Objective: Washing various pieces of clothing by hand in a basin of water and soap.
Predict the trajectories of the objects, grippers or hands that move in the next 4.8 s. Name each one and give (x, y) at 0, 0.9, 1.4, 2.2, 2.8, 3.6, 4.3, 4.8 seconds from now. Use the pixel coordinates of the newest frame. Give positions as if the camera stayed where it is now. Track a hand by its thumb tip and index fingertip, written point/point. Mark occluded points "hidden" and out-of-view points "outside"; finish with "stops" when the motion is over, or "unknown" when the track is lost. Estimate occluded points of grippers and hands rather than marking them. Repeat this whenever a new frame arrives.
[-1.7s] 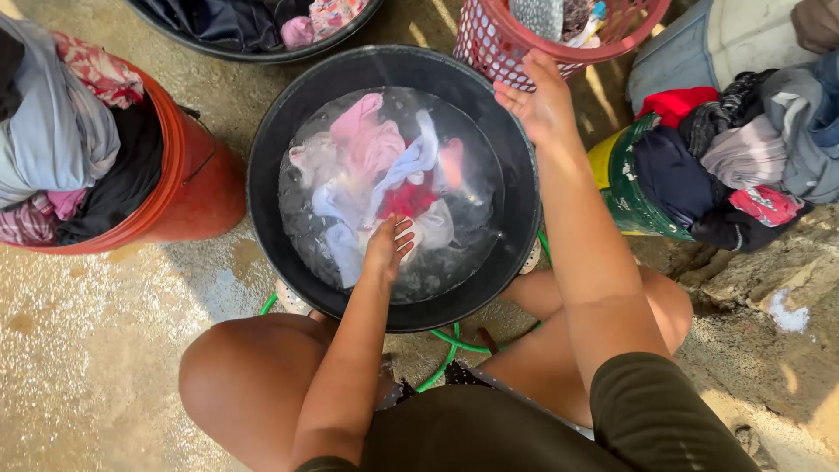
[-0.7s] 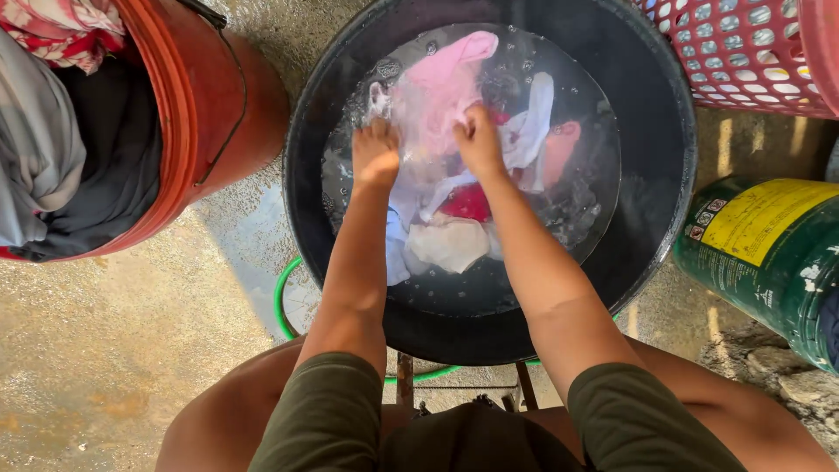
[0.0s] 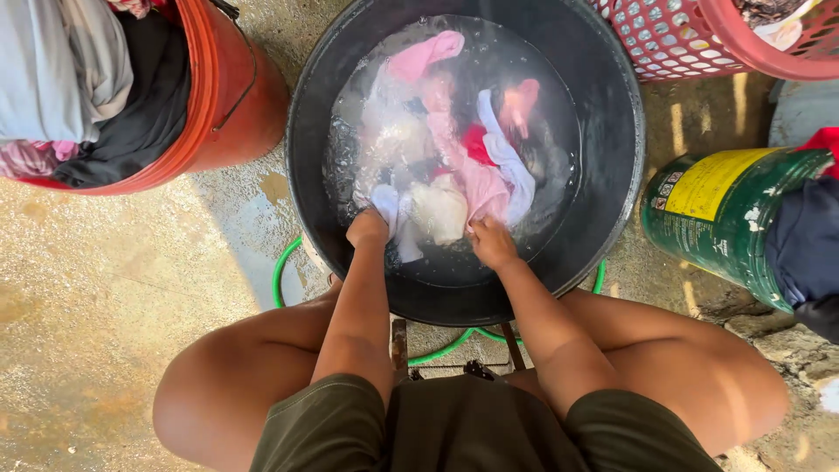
light pink garment: (477, 181) (490, 459) (450, 238) (499, 232) (476, 268) (469, 292) outside hidden
left hand: (375, 213)/(371, 217) (513, 351)/(494, 326) (432, 253)/(425, 206) (496, 264)/(503, 200) (443, 208)/(478, 197) (493, 244)/(487, 249) (417, 171)/(453, 181) (450, 167)/(462, 172)
right hand: (472, 227)/(475, 220) (464, 328)/(501, 263) (459, 237)/(460, 201) (521, 193)/(513, 192) (519, 224)/(501, 239) (439, 344)/(446, 342) outside (593, 120)/(589, 115)

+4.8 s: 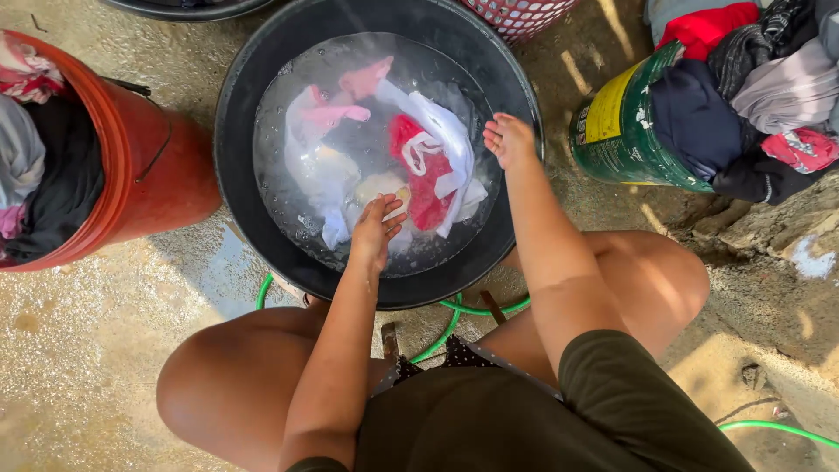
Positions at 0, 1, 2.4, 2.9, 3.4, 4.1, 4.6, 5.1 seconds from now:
dark grey underwear: (452, 105) (425, 142) (403, 187) (405, 216) (405, 229) (404, 211) (415, 177) (412, 183)
left hand: (379, 196)/(394, 197) (361, 185)/(365, 182) (369, 198)/(362, 190) (365, 239)/(352, 216) (387, 251)/(388, 218) (361, 235)/(344, 211) (393, 170)/(398, 135) (297, 158)/(296, 154)
right hand: (500, 117)/(497, 114) (437, 98)/(438, 96) (433, 179)/(435, 175) (445, 186)/(449, 181) (422, 229)/(417, 218) (455, 193)/(450, 186) (449, 186)/(434, 122) (422, 147)/(419, 143)

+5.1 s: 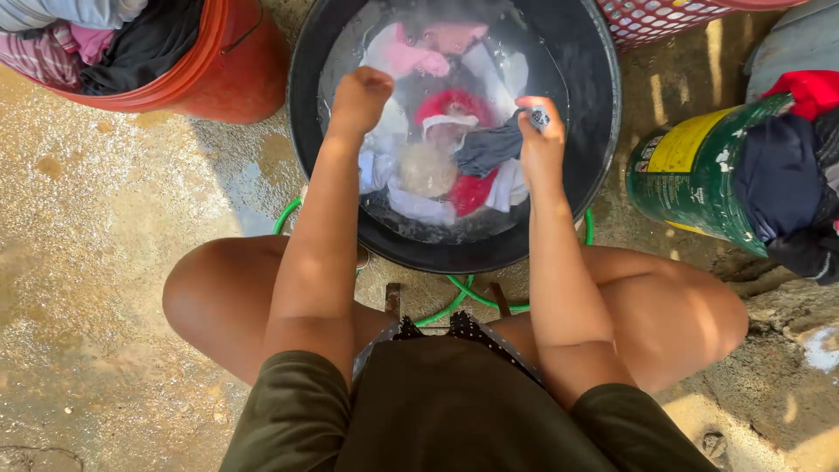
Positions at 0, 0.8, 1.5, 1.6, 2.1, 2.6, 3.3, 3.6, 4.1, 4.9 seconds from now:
dark grey underwear: (492, 146) (455, 152) (468, 174) (467, 163) (468, 120) (463, 158) (498, 150) (495, 186) (474, 118) outside
white garment with pink trim: (387, 118) (380, 143) (393, 157) (396, 150) (450, 85) (453, 152) (506, 123) (509, 164) (460, 155) (460, 163)
left hand: (388, 85)/(386, 81) (375, 167)/(371, 159) (377, 177)/(377, 185) (379, 173)/(384, 175) (429, 108)/(431, 76) (463, 151)/(447, 128) (451, 155)/(461, 92) (487, 195)/(531, 138) (440, 104)/(473, 112) (449, 122)/(469, 132)
right hand: (517, 112)/(516, 107) (413, 157)/(404, 137) (431, 188)/(428, 186) (437, 182)/(432, 166) (478, 89)/(486, 65) (458, 161)/(463, 139) (553, 120)/(559, 104) (509, 140)/(485, 139) (451, 145)/(468, 145) (432, 191)/(446, 169)

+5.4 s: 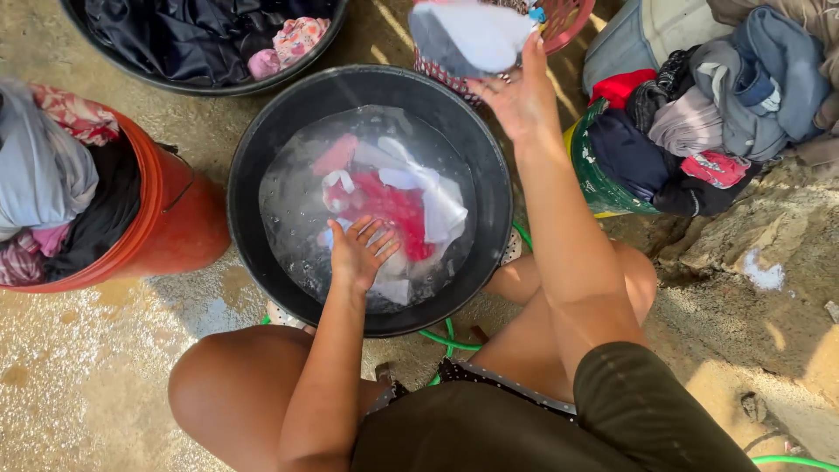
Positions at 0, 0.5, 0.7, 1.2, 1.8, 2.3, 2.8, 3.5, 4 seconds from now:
white cloth: (446, 210) (446, 210) (445, 205) (440, 201) (428, 210) (399, 235) (413, 204) (362, 213) (387, 237)
left hand: (329, 219)/(371, 216) (348, 221)/(371, 223) (351, 222)/(368, 224) (355, 223)/(369, 226) (374, 236)/(378, 232) (400, 277)/(379, 238) (392, 238)/(369, 199) (329, 194)/(348, 181) (401, 219)/(397, 216)
right hand: (533, 40)/(511, 34) (457, 150)/(455, 149) (469, 200)/(467, 196) (455, 176)/(454, 171) (431, 203)/(420, 192) (417, 268)/(417, 257) (446, 186)/(442, 170) (377, 234)/(379, 198) (381, 270)/(377, 250)

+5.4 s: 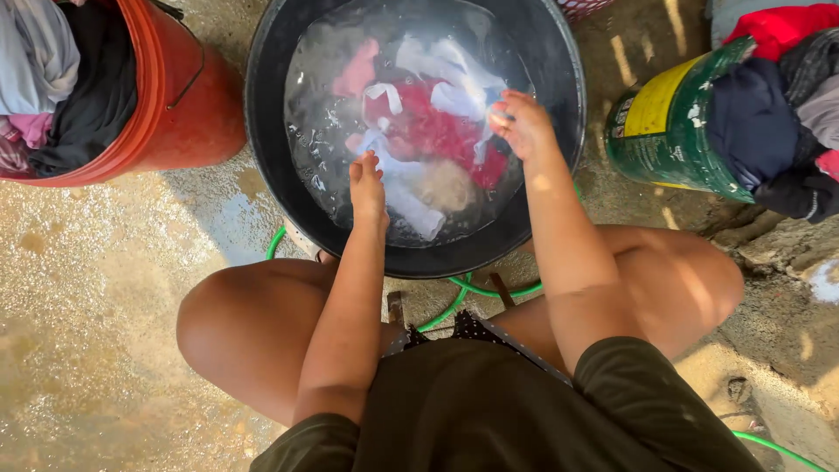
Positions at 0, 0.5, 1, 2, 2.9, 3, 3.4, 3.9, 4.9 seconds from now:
red underwear: (437, 128) (435, 137) (444, 175) (408, 189) (412, 207) (412, 207) (483, 146) hidden hidden
cream cloth: (446, 185) (446, 185) (446, 185) (446, 185) (446, 185) (446, 185) (446, 185) (446, 185) (443, 162)
left hand: (366, 155)/(370, 155) (390, 174)/(391, 169) (443, 202)/(402, 134) (377, 150)/(388, 133) (402, 163)/(419, 160) (403, 165)/(420, 163) (369, 155)/(396, 154) (368, 153)/(393, 155) (454, 193)/(417, 129)
right hand: (509, 96)/(504, 92) (472, 160)/(473, 156) (448, 162)/(446, 168) (435, 156)/(411, 158) (385, 206)/(404, 211) (389, 207)/(411, 213) (500, 127)/(505, 107) (615, 12)/outside (448, 155)/(437, 148)

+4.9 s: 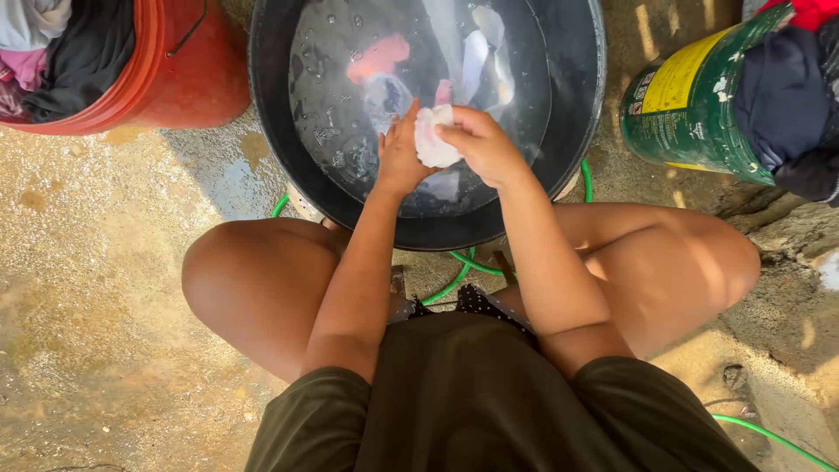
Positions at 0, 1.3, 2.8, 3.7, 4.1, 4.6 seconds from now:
cream cloth: (437, 136) (468, 162) (456, 197) (549, 31) hidden hidden
left hand: (448, 170)/(410, 100) (427, 244)/(426, 217) (472, 158)/(478, 142) (422, 119)/(427, 113) (425, 127)/(430, 123) (417, 155)/(421, 155)
right hand: (440, 129)/(430, 121) (421, 213)/(425, 183) (437, 203)/(425, 182) (549, 41)/(552, 22) (593, 20)/(581, 11) (521, 98)/(523, 97)

